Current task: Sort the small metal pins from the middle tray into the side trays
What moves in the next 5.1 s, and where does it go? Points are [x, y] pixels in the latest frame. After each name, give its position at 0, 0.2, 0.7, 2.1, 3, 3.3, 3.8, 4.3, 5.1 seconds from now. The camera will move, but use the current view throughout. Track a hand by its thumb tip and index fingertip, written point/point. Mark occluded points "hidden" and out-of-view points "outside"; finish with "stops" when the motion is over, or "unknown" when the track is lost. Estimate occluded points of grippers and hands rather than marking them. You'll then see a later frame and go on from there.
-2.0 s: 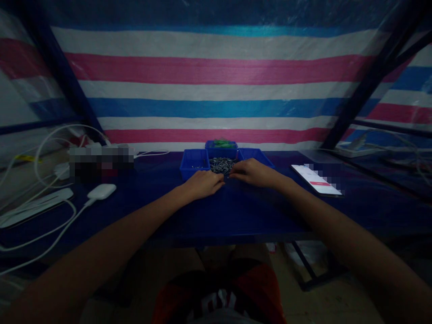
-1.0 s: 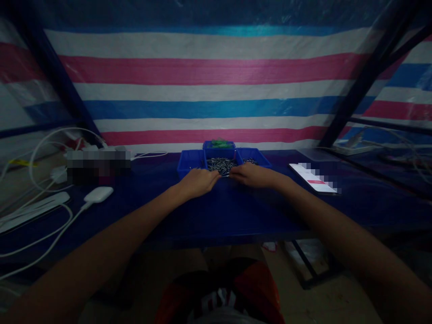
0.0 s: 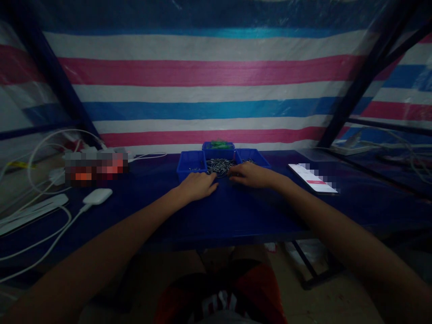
left hand: [217, 185]/[215, 178] [215, 183]/[211, 180] [220, 186]/[218, 185] [223, 182]/[225, 180] [223, 186]/[219, 185] stops
right hand: [231, 179]/[228, 180] [232, 181]/[229, 181] [231, 185]/[230, 186] [229, 184]/[227, 188] [227, 185]/[228, 188] [231, 181]/[231, 183] stops

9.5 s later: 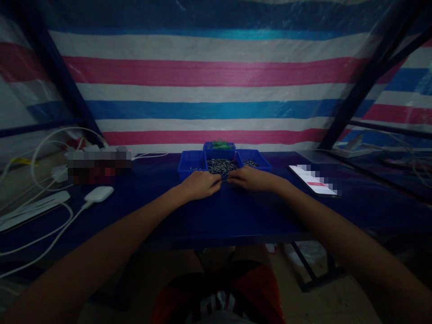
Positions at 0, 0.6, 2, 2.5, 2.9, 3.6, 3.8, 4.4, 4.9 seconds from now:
left hand: [220, 184]/[217, 185] [220, 184]/[216, 184] [220, 183]/[216, 185] [219, 183]/[215, 185] [219, 187]/[215, 190] [219, 189]/[214, 193] [218, 189]/[213, 193] [223, 188]/[224, 187] [220, 191]/[222, 189]
right hand: [230, 182]/[231, 186] [229, 182]/[233, 187] [230, 182]/[226, 181] [230, 181]/[229, 184] [231, 185]/[232, 189] [229, 186]/[230, 191] [229, 187]/[229, 192] [226, 186]/[228, 191] [227, 191]/[228, 193]

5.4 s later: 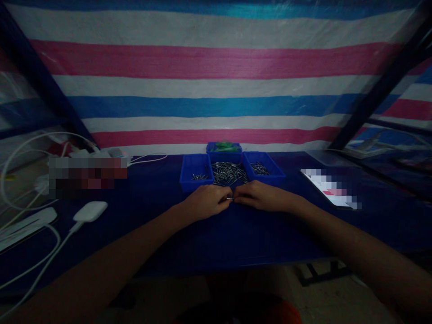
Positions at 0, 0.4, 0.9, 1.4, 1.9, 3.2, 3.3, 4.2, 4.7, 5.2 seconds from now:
small metal pin: [231, 198] [233, 195] [233, 192] [234, 193] [233, 195] [234, 199] [233, 198] [234, 190] [244, 178] hidden
left hand: [229, 202]/[228, 202] [228, 199]/[225, 201] [230, 194]/[225, 195] [232, 196]/[232, 193] [230, 198]/[227, 197] [225, 200]/[223, 201] [225, 200]/[223, 201] [227, 195]/[225, 197] [228, 197]/[225, 194] [229, 202]/[228, 197]
right hand: [238, 202]/[238, 205] [239, 197]/[242, 202] [239, 195]/[243, 200] [237, 196]/[240, 202] [237, 200]/[236, 200] [241, 203]/[241, 202] [241, 203]/[241, 202] [241, 193]/[241, 193] [248, 181]/[246, 180] [259, 164]/[257, 162]

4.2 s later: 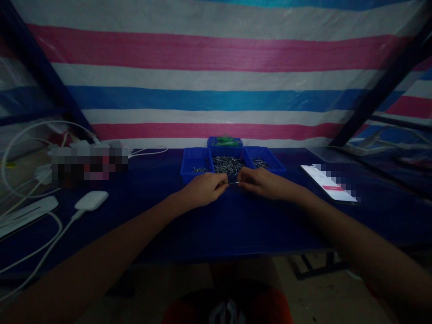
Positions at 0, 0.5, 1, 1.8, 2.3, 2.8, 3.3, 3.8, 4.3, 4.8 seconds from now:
small metal pin: [234, 183] [244, 171] hidden hidden hidden hidden hidden hidden hidden hidden
left hand: [227, 187]/[225, 189] [228, 189]/[225, 187] [229, 195]/[228, 190] [229, 194]/[230, 188] [229, 194]/[231, 187] [230, 194]/[231, 187] [235, 205]/[238, 201] [229, 199]/[238, 200] [230, 195]/[232, 196] [228, 192]/[225, 193]
right hand: [241, 186]/[241, 185] [248, 174]/[246, 172] [260, 158]/[258, 155] [243, 190]/[236, 187] [243, 190]/[236, 188] [242, 190]/[235, 187] [243, 189]/[234, 186] [243, 195]/[238, 196] [241, 194]/[240, 197] [244, 188]/[243, 191]

